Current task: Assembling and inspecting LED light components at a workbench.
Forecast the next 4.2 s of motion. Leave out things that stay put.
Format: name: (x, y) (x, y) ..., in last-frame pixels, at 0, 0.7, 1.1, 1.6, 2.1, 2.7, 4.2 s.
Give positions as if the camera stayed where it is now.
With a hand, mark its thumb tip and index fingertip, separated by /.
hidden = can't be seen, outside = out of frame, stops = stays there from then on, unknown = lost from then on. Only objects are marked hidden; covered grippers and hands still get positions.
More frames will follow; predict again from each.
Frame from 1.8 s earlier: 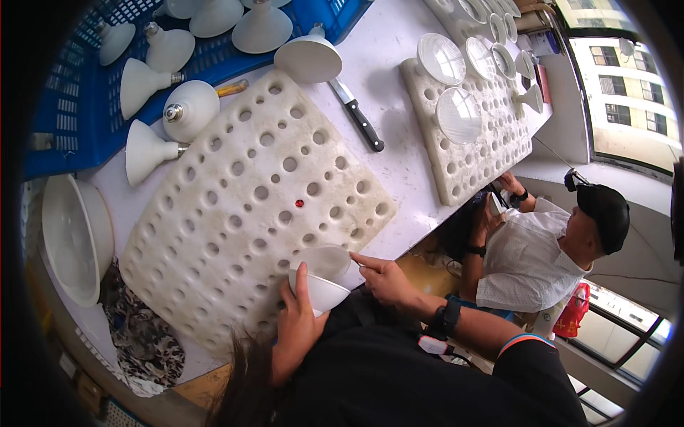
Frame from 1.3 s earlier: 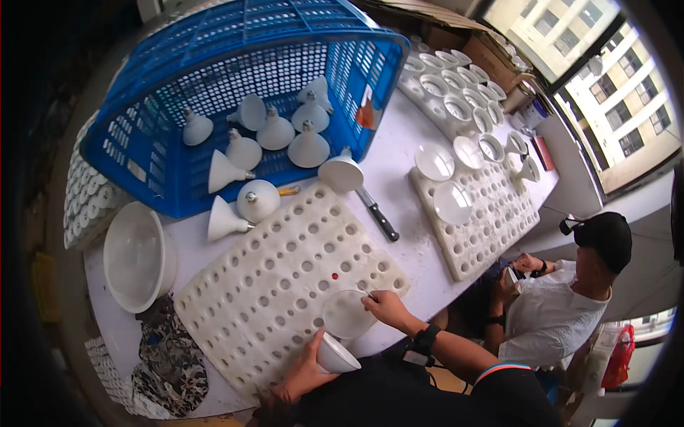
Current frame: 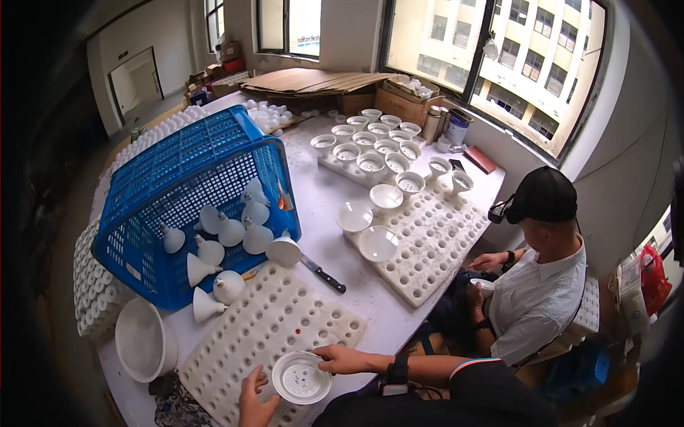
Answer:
white LED bulb housing: (301, 378) (437, 221) (410, 226) (408, 218) stops
white LED bulb housing: (254, 191) (254, 191) (254, 191) (254, 191) hidden hidden (304, 372)
translucent round lens cover: (301, 378) (436, 226) (411, 230) hidden hidden hidden hidden
left hand: (278, 390)/(259, 369) outside (329, 219)/(290, 101) (201, 309)/(204, 310) (207, 239)/(207, 240) (232, 220)/(230, 219) (285, 395)/(278, 352)
right hand: (319, 366)/(312, 363) (446, 238)/(444, 240) (423, 235)/(427, 235) (428, 259)/(424, 257) (345, 330)/(345, 331) (343, 325)/(344, 332) (321, 358)/(300, 340)

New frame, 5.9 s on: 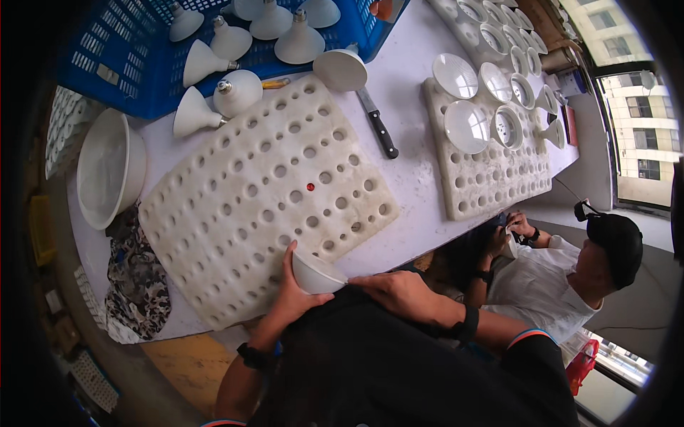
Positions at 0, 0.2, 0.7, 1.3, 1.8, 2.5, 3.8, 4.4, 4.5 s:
white LED bulb housing: (316, 274) (317, 271) (326, 261) (334, 261) (313, 281) (254, 294) (519, 136) (533, 129) (533, 129)
translucent round lens cover: (320, 265) (321, 263) (331, 251) (343, 231) (342, 228) (244, 281) (519, 136) hidden hidden
thin metal pry tool: (351, 282) (351, 279) (361, 259) (369, 228) (359, 212) (202, 241) hidden hidden (414, 114)
left hand: (332, 298)/(291, 242) (334, 298)/(294, 241) (345, 282)/(303, 237) (348, 279)/(304, 231) (326, 300)/(298, 239) (286, 321)/(257, 280) (366, 260)/(364, 240) (326, 71)/(315, 59) (332, 61)/(315, 55)
right hand: (369, 292)/(355, 280) (367, 290)/(354, 281) (373, 273)/(364, 258) (375, 237)/(368, 228) (357, 216)/(359, 222) (203, 265)/(206, 251) (521, 148)/(519, 151) (469, 144)/(458, 132) (416, 126)/(399, 119)

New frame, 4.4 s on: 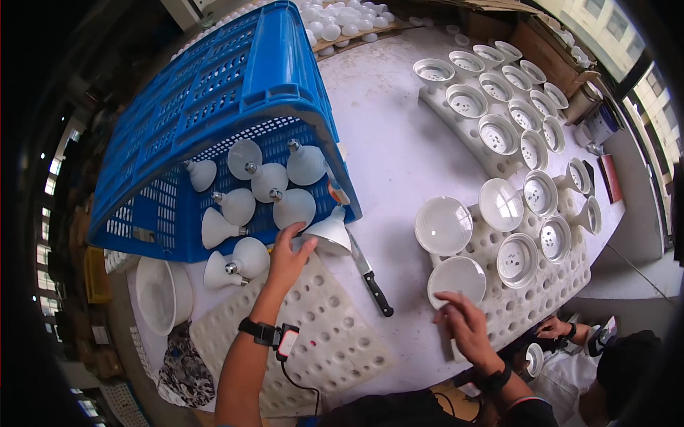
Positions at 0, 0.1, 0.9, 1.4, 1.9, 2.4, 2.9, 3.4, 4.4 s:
white LED bulb housing: (329, 233) (331, 232) (339, 354) (316, 413) (307, 402) (318, 397) (320, 397) (321, 398) (336, 400)
translucent round lens cover: hidden hidden (344, 335) (318, 403) (311, 392) (322, 389) (324, 390) (324, 391) (342, 394)
thin metal pry tool: hidden (401, 277) (362, 336) (316, 409) (368, 387) (339, 408) (340, 408) (343, 409) (382, 387)
left hand: (315, 241)/(306, 226) (321, 227)/(310, 216) (326, 372)/(319, 348) outside/(297, 377) (318, 417)/(291, 376) (332, 411)/(298, 373) (335, 413)/(300, 374) (335, 412)/(302, 374) (340, 415)/(321, 374)
right hand: (457, 304)/(446, 291) (399, 293)/(387, 282) (363, 354)/(357, 326) (333, 426)/(315, 406) (381, 401)/(367, 389) (353, 419)/(341, 406) (353, 418)/(343, 407) (356, 419)/(346, 408) (382, 395)/(384, 385)

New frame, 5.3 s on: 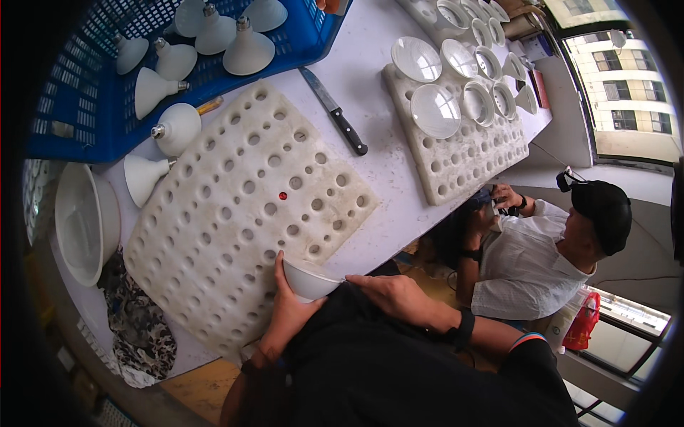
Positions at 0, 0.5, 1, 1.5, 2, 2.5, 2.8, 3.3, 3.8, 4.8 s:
white LED bulb housing: (310, 281) (309, 279) (319, 275) (312, 277) (315, 270) (312, 276) (290, 290) hidden hidden hidden
translucent round lens cover: (313, 269) (312, 268) (323, 264) (316, 266) (318, 257) (316, 224) (314, 225) (319, 224) (344, 225) (344, 240)
thin metal pry tool: (347, 280) (343, 283) (355, 270) (348, 279) (345, 258) (338, 212) (331, 189) (336, 188) (374, 200) (375, 217)
left hand: (326, 296)/(277, 252) (327, 294)/(278, 250) (333, 290)/(286, 245) (329, 291)/(283, 246) (330, 288)/(283, 241) (326, 293)/(284, 246) (303, 305)/(290, 281) unknown
right hand: (367, 294)/(353, 276) (365, 290)/(346, 281) (363, 284)/(355, 269) (369, 292)/(352, 273) (364, 278)/(350, 258) (336, 223)/(335, 204) (330, 205)/(337, 199) (338, 205)/(342, 198) (368, 214)/(366, 216) (371, 227)/(368, 230)

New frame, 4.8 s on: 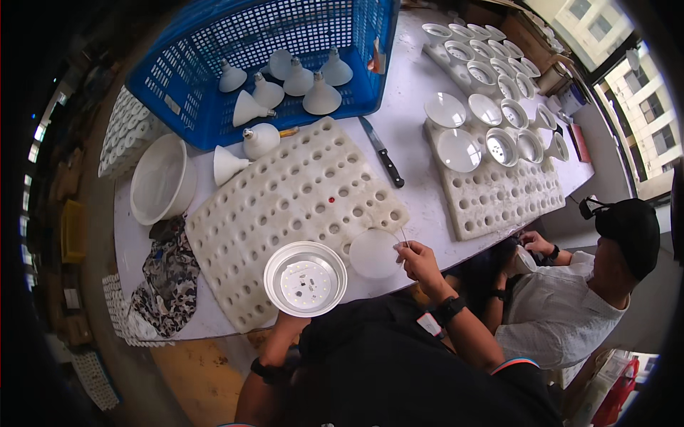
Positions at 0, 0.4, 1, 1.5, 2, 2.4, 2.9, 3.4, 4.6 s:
white LED bulb housing: hidden hidden hidden (277, 289) (298, 273) (316, 325) (311, 356) (314, 351) (310, 342)
translucent round lens cover: (375, 254) (388, 240) (357, 232) (248, 275) (298, 273) (316, 325) (310, 352) (312, 348) (311, 339)
thin metal pry tool: (405, 238) (417, 231) (374, 211) (224, 233) (328, 233) (385, 248) (365, 296) (348, 277) (349, 257)
right hand: (400, 246)/(398, 250) (408, 236)/(407, 245) (376, 222)/(377, 228) (228, 242)/(236, 256) (327, 256)/(322, 243) (361, 268)/(346, 262) (337, 308)/(316, 303) (325, 293)/(308, 292) (334, 274)/(315, 277)

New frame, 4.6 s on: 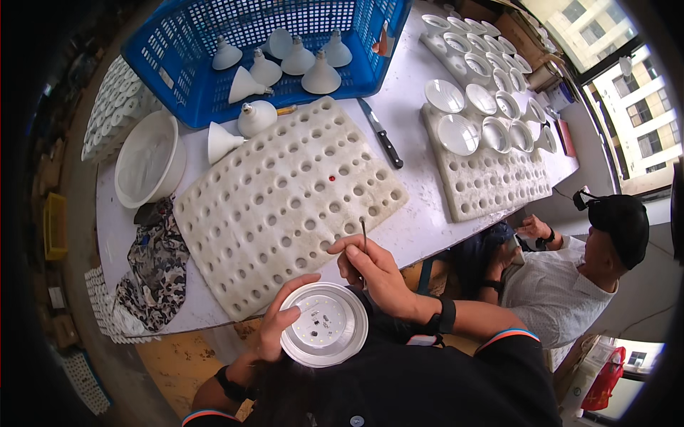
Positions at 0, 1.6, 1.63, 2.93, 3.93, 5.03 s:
white LED bulb housing: (324, 325) (332, 309) (329, 310) (303, 265) (319, 334) (328, 318)
translucent round lens cover: (324, 321) (332, 307) (329, 308) (303, 265) (318, 332) (328, 316)
thin metal pry tool: (363, 233) (358, 248) (368, 252) (356, 228) (356, 257) (336, 209)
left hand: (297, 312)/(315, 276) (292, 282)/(317, 269) (289, 285)/(315, 270) (261, 241)/(288, 228) (275, 295)/(315, 294) (291, 280)/(326, 266)
right hand: (348, 250)/(327, 254) (336, 266)/(331, 270) (338, 265)/(333, 270) (329, 244)/(328, 237) (336, 266)/(316, 271) (320, 221)/(313, 236)

